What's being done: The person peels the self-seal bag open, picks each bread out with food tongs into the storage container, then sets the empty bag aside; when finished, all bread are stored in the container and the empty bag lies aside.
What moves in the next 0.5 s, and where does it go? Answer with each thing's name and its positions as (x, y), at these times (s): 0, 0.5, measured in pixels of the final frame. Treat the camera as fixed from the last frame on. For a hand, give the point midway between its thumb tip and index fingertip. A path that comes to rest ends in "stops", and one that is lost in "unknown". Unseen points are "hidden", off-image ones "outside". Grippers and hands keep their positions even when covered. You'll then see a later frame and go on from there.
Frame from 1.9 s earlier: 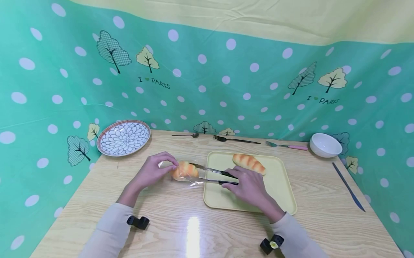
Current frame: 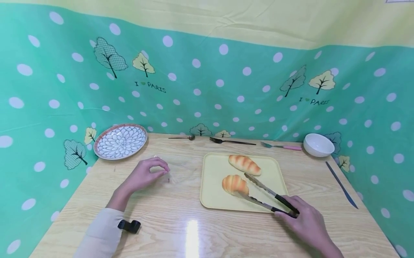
metal tongs with black handles: (267, 198) (302, 176)
right hand: (278, 206) (313, 187)

